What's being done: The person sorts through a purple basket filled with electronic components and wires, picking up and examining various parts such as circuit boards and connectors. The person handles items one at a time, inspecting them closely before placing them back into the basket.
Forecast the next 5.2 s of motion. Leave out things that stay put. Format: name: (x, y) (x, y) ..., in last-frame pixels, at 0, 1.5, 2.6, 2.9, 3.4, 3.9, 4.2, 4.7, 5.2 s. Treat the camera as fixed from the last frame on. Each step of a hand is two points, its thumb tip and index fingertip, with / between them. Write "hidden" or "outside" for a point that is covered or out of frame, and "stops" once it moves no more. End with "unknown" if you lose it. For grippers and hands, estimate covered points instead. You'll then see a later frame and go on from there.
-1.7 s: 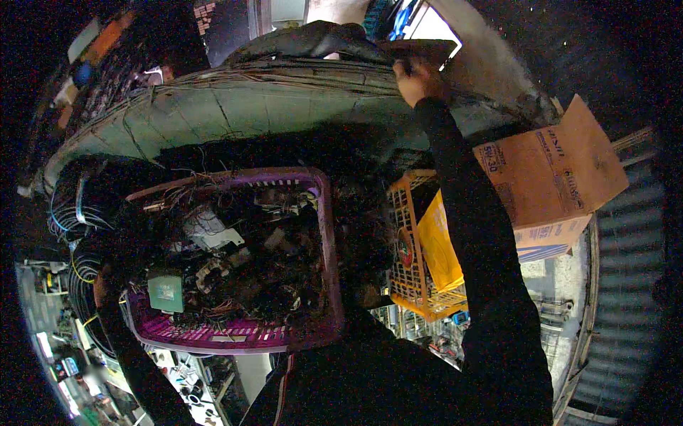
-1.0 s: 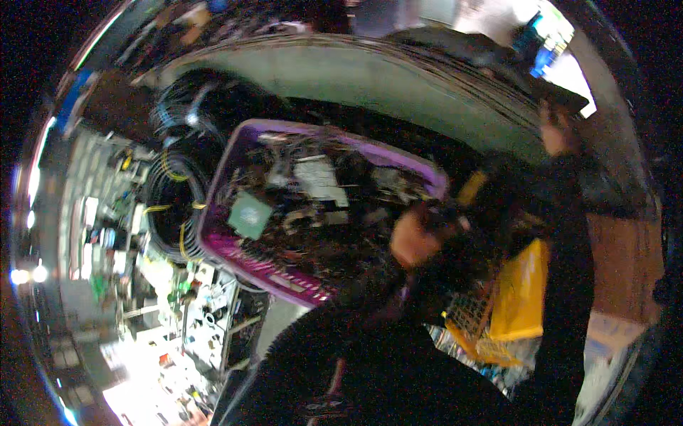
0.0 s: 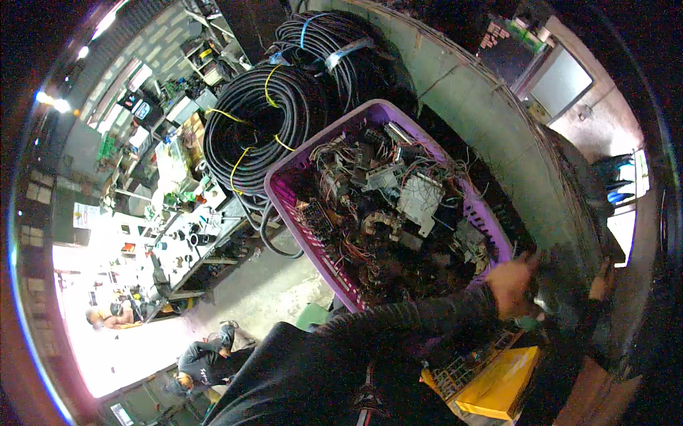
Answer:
white metal module with wires: (420, 200) (420, 200) (420, 200) (427, 205) (528, 337) hidden hidden hidden hidden
left hand: (532, 311)/(530, 263) (511, 380)/(534, 358) (424, 187)/(412, 160) (418, 177)/(419, 160) (526, 318)/(545, 305) (513, 326)/(524, 303) (431, 180)/(416, 167) (376, 170)/(393, 156) (399, 180)/(396, 148)
right hand: (607, 255)/(608, 252) (596, 245)/(601, 243) (598, 256)/(603, 260) (591, 248)/(595, 248) (590, 244)/(596, 240) (606, 254)/(606, 252) (602, 221)/(605, 211) (583, 237)/(593, 230) (588, 242)/(598, 238)

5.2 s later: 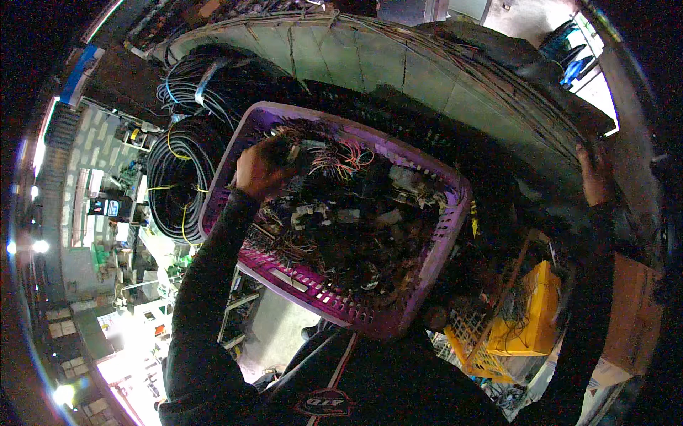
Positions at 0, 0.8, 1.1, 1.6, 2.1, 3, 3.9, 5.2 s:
round tan alternator part: (311, 216) (311, 216) (301, 220) (287, 225) (261, 167) hidden hidden hidden
tarnished metal box: hidden (256, 195) (256, 195) hidden hidden (256, 156) (263, 155) (275, 142)
left hand: (301, 167)/(287, 139) (445, 299)/(453, 308) (329, 201)/(328, 198) (284, 215)/(267, 204) (257, 157)/(262, 152) (243, 168)/(245, 161) (250, 147)/(246, 126) (239, 189)/(232, 177)
right hand: (549, 121)/(562, 111) (591, 149)/(593, 132) (593, 149)/(596, 133) (595, 150)/(596, 137) (590, 148)/(599, 140) (591, 148)/(595, 139) (592, 154)/(594, 137) (602, 158)/(605, 146)

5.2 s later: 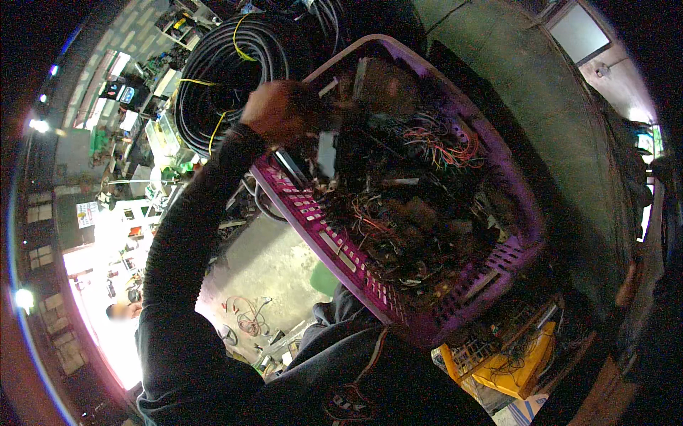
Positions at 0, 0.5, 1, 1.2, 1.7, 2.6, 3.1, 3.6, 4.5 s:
gray bracket module with wires: (327, 149) (307, 119) (313, 121) (313, 121) (343, 121) (334, 99) stops
dark rectangular module: hidden hidden hidden hidden hidden hidden (384, 142) (453, 148) hidden
left hand: (314, 120)/(309, 102) (316, 86)/(300, 70) (288, 109)/(264, 86) (331, 174)/(327, 155) (324, 164)/(325, 157) (328, 148)/(325, 142) (389, 184)/(381, 170) (468, 169)/(447, 155) (371, 191)/(394, 172)
right hand: (626, 264)/(632, 256) (630, 258)/(637, 248) (630, 257)/(635, 248) (632, 260)/(635, 252) (632, 266)/(634, 257) (633, 257)/(639, 254) (638, 229)/(641, 225) (631, 260)/(634, 260) (627, 259)/(631, 261)

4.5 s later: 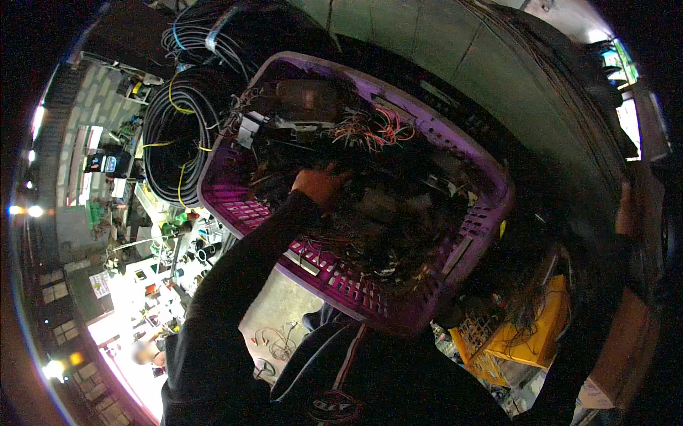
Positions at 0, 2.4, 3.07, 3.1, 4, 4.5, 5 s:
black finned rectifier: hidden hidden (400, 205) (400, 205) (400, 205) (401, 214) (592, 285)
left hand: (333, 195)/(349, 171) (277, 176)/(273, 154) (575, 247)/(563, 235) (578, 248)/(567, 235) (436, 21)/(451, 8) (441, 18)/(446, 4) (440, 16)/(431, 5)
right hand: (625, 181)/(632, 181) (603, 158)/(622, 158) (612, 176)/(622, 169) (613, 178)/(624, 171) (621, 191)/(630, 180) (391, 232)/(412, 180) (586, 283)/(608, 256)

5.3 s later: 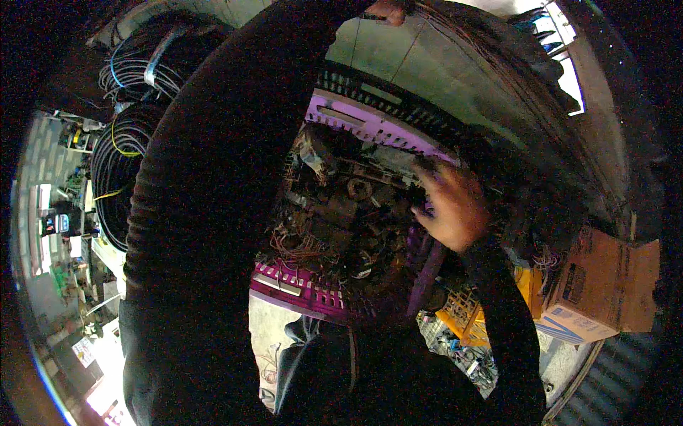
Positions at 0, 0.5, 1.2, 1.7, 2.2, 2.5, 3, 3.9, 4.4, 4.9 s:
flat gray metal module: (397, 161) (436, 178) hidden hidden hidden hidden hidden hidden hidden hidden
long beige plastic fuse box: (374, 174) (374, 174) (374, 174) (372, 194) (393, 214) (410, 223) (411, 225) (488, 173) stops
small gray metal box: hidden hidden hidden hidden hidden hidden hidden (507, 224) (414, 252) hidden
right hand: (427, 203)/(426, 166) (447, 213)/(455, 161) (385, 215)/(379, 168) (387, 222)/(385, 178) (437, 246)/(429, 217) (452, 243)/(442, 231) (454, 231)/(435, 222) (494, 240)/(514, 228) (430, 274)/(435, 236) (377, 228)/(379, 207)

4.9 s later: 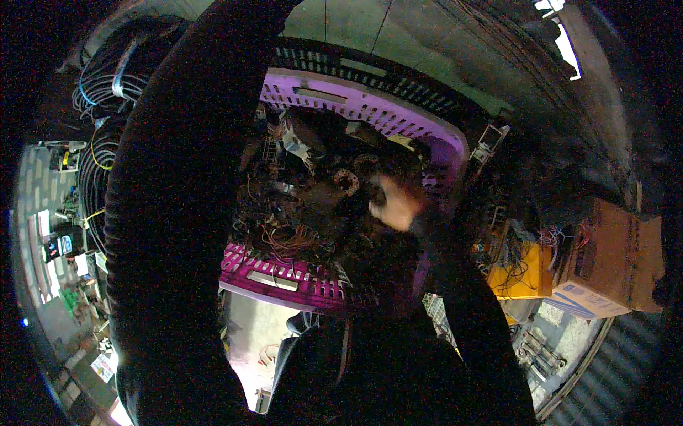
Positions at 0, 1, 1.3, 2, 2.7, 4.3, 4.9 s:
round dirty alternator rectifier: (376, 192) (464, 187) (493, 197) (499, 197) (492, 196) (479, 220) (526, 178)
right hand: (374, 210)/(374, 187) (500, 159)/(458, 140) (534, 185)/(516, 160) (518, 184)/(496, 148) (489, 225)/(483, 164) (502, 202)/(491, 182) (547, 174)/(539, 154)

